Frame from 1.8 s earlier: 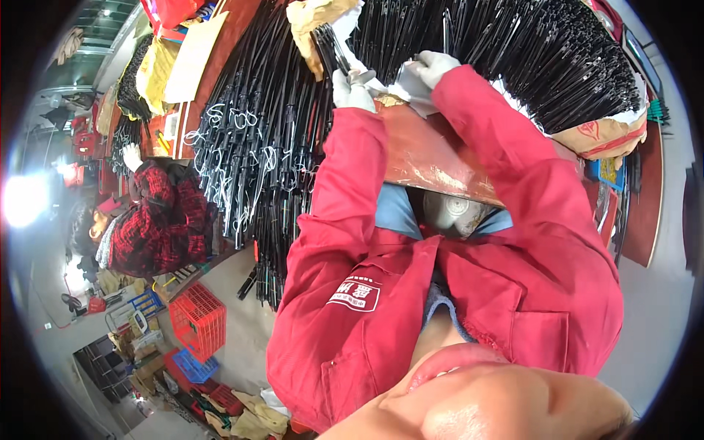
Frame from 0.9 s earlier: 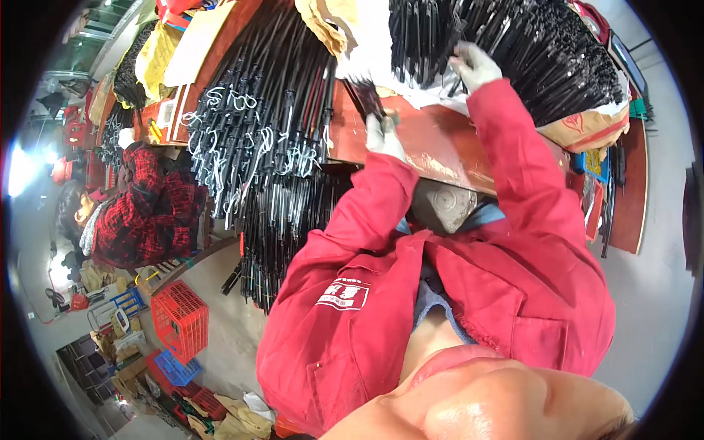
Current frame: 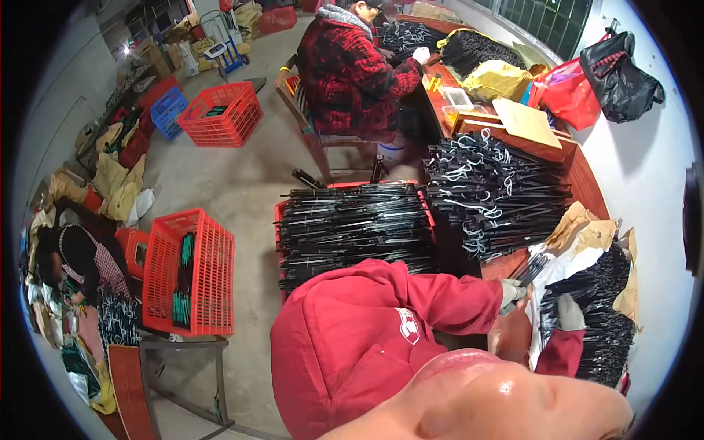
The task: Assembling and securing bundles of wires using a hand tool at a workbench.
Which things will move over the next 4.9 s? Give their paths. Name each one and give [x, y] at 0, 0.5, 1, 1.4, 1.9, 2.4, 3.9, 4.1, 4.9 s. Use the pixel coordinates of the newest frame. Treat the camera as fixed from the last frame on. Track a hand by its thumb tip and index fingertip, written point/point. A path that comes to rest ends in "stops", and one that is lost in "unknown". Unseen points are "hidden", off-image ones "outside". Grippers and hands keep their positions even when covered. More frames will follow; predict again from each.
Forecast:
bundle of black umbrella ribs: [530, 273] [533, 295] [512, 348] [484, 380] [504, 341] [467, 350] [493, 359] stops
left hand: [518, 292]/[522, 293] [527, 321]/[530, 321] [497, 357]/[498, 358] [469, 384]/[459, 392] [468, 348]/[463, 347] [503, 352]/[525, 353] [518, 357]/[519, 358] [516, 360]/[519, 362] [507, 364]/[514, 362]
right hand: [567, 299]/[571, 289] [510, 340]/[514, 334] [503, 367]/[499, 362] [480, 380]/[477, 374] [515, 348]/[513, 344] [427, 347]/[431, 344] [492, 439]/[496, 438] [493, 439]/[499, 437] [506, 383]/[517, 376]

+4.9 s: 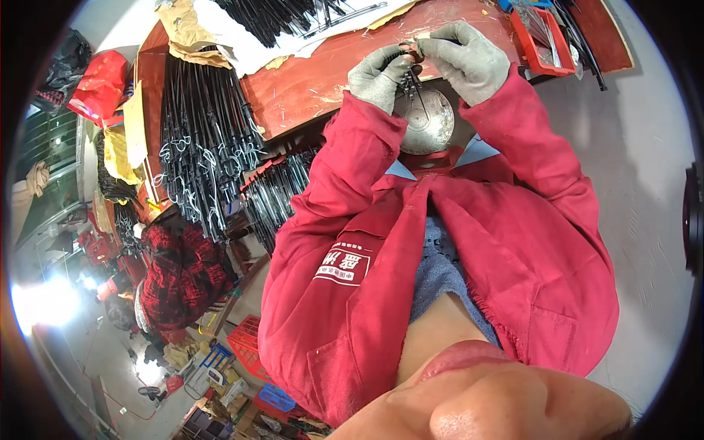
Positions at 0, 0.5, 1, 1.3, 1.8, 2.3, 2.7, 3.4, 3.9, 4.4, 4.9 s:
bundle of black umbrella ribs: [410, 81] [405, 73] [432, 75] [447, 76] [444, 73] [443, 70] [437, 71] [418, 79] [418, 83] [421, 83] [417, 113]
thin metal tie wire: [417, 53] hidden hidden hidden hidden hidden hidden [429, 54] [424, 53] [416, 56] [413, 117]
left hand: [407, 60]/[403, 48] [407, 58]/[405, 47] [454, 41]/[452, 33] [447, 55]/[447, 47] [447, 52]/[444, 42] [446, 51]/[445, 43] [439, 54]/[437, 45] [415, 60]/[414, 48] [413, 67]/[415, 51] [417, 68]/[422, 52] [422, 90]/[427, 77]
right hand: [437, 57]/[421, 47] [439, 49]/[418, 33] [463, 40]/[446, 29] [460, 44]/[447, 35] [462, 58]/[434, 49] [461, 55]/[434, 45] [477, 53]/[457, 36] [451, 60]/[437, 46] [444, 58]/[426, 50] [435, 60]/[422, 51] [510, 50]/[505, 38]

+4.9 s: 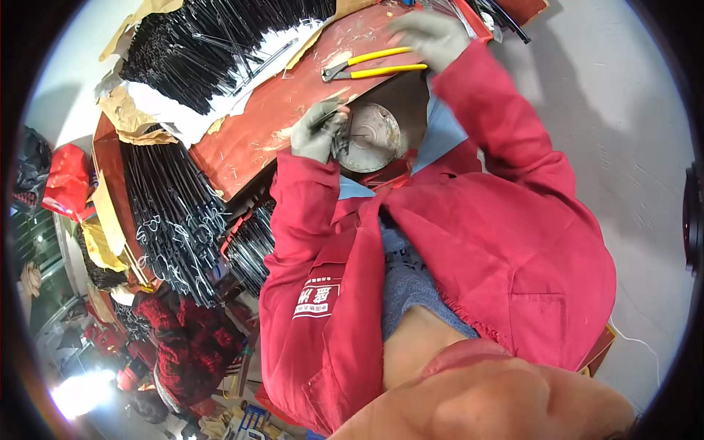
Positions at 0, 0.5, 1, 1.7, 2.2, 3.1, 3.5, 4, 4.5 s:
bundle of black umbrella ribs: [340, 137] [349, 144] [364, 143] [359, 154] [355, 152] [359, 160] [360, 159] [292, 136] [302, 73]
thin metal tie wire: [335, 144] [353, 181] [378, 178] [385, 198] [382, 197] [382, 204] [382, 203] hidden hidden
thin metal tie wire: hidden hidden hidden [344, 102] [343, 102] [328, 118] [343, 108] hidden hidden
left hand: [336, 114]/[337, 100] [355, 146]/[356, 128] [367, 143]/[377, 127] [364, 159]/[366, 142] [363, 159]/[369, 146] [369, 158]/[369, 143] [363, 155]/[362, 139] [344, 123]/[343, 104] [298, 114]/[294, 104]
right hand: [400, 39]/[392, 30] [454, 10]/[443, 9] [442, 42]/[435, 31] [357, 97]/[346, 95] [356, 94]/[347, 94] [341, 111]/[325, 111] [360, 95]/[348, 94] [361, 162]/[356, 166] [288, 67]/[279, 65]

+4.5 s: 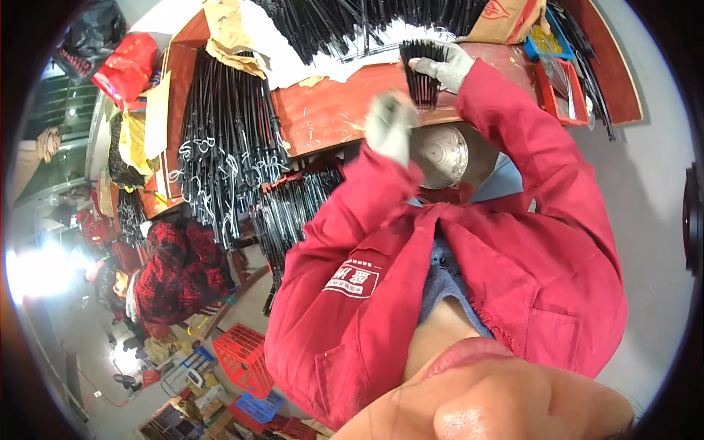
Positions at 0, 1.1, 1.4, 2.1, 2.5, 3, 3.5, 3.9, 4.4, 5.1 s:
bundle of black umbrella ribs: [422, 73] [475, 74] [475, 73] [476, 71] [431, 161] [421, 88] [423, 93] [426, 92] [425, 88] [428, 94]
black umbrella shaft: hidden hidden hidden [286, 100] [339, 76] [378, 45] [396, 49] [397, 53] [404, 62] [421, 62]
left hand: [408, 107]/[406, 96] [235, 124]/[233, 122] [240, 91]/[239, 98] [255, 99]/[255, 92] [330, 83]/[322, 47] [399, 63]/[379, 38] [403, 72]/[394, 47] [405, 70]/[401, 48] [399, 74]/[407, 58] [413, 60]/[432, 56]
right hand: [413, 61]/[404, 54] [448, 43]/[437, 31] [470, 29]/[458, 18] [471, 61]/[459, 44] [439, 158]/[424, 135] [421, 94]/[407, 75] [422, 92]/[413, 82] [428, 87]/[425, 75] [429, 93]/[430, 81] [430, 94]/[424, 80]

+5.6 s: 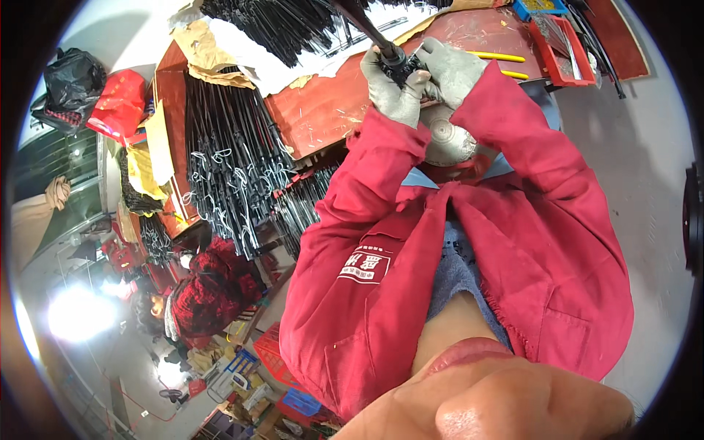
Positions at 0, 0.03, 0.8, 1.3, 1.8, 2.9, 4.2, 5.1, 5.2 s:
bundle of black umbrella ribs: [405, 73] [404, 73] [395, 73] [387, 81] [388, 86] [378, 84] stops
black umbrella shaft: [387, 51] [386, 51] [373, 55] [347, 46] [352, 49] [347, 62] [354, 68] [348, 64] [346, 65]
yellow-handled pliers: [491, 63] [491, 63] [491, 63] [491, 63] [491, 63] [429, 81] [438, 102] [428, 89] [425, 87]
left hand: [415, 70]/[392, 50] [417, 71]/[389, 51] [415, 75]/[393, 52] [385, 57]/[357, 35] [382, 69]/[370, 29] [352, 59]/[355, 36] [356, 63]/[365, 46] [338, 57]/[356, 45] [339, 59]/[358, 48]
right hand: [422, 81]/[414, 65] [423, 82]/[416, 67] [412, 86]/[406, 69] [398, 73]/[390, 50] [391, 59]/[379, 48] [457, 100]/[443, 79] [479, 134]/[456, 98] [459, 97]/[438, 60] [457, 109]/[436, 74]

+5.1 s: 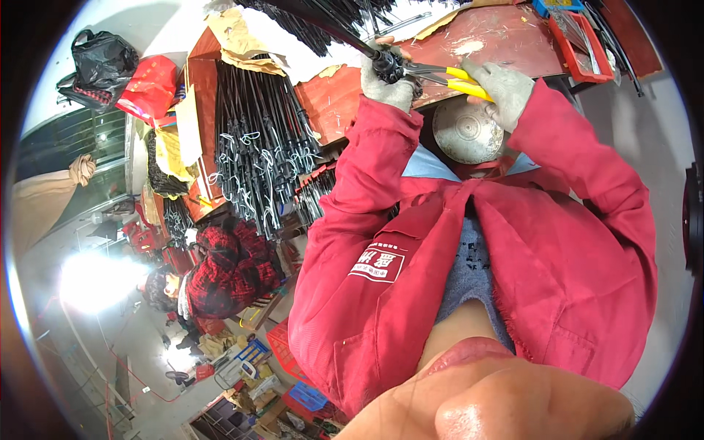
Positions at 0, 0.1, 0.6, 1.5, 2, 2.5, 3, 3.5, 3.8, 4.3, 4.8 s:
bundle of black umbrella ribs: [399, 75] [399, 76] [406, 76] [421, 69] [511, 63] [446, 100] [440, 108] [433, 112] [440, 113] [441, 120] [445, 121]
black umbrella shaft: [374, 54] [372, 55] [385, 55] [332, 116] [474, 88] [440, 90] [424, 95] [416, 97] [430, 95] [430, 108] [436, 108]
yellow-handled pliers: [451, 78] [449, 78] [458, 79] [512, 60] [512, 60] [512, 60] [475, 47] [484, 52] [443, 62] [483, 106] [490, 100]
left hand: [364, 46]/[382, 36] [365, 49]/[384, 39] [380, 46]/[403, 34] [391, 93]/[330, 75] [457, 153]/[455, 117] [450, 95]/[434, 70] [434, 92]/[417, 74] [433, 95]/[408, 69] [440, 88]/[415, 56] [445, 107]/[417, 58] [446, 103]/[422, 63]
right hand: [482, 90]/[462, 52] [480, 102]/[461, 68] [475, 106]/[473, 96] [488, 70]/[468, 60] [495, 68]/[484, 39] [445, 108]/[437, 85] [498, 43]/[485, 26] [490, 87]/[483, 70] [446, 91]/[444, 68] [508, 126]/[498, 115] [512, 122]/[496, 93]

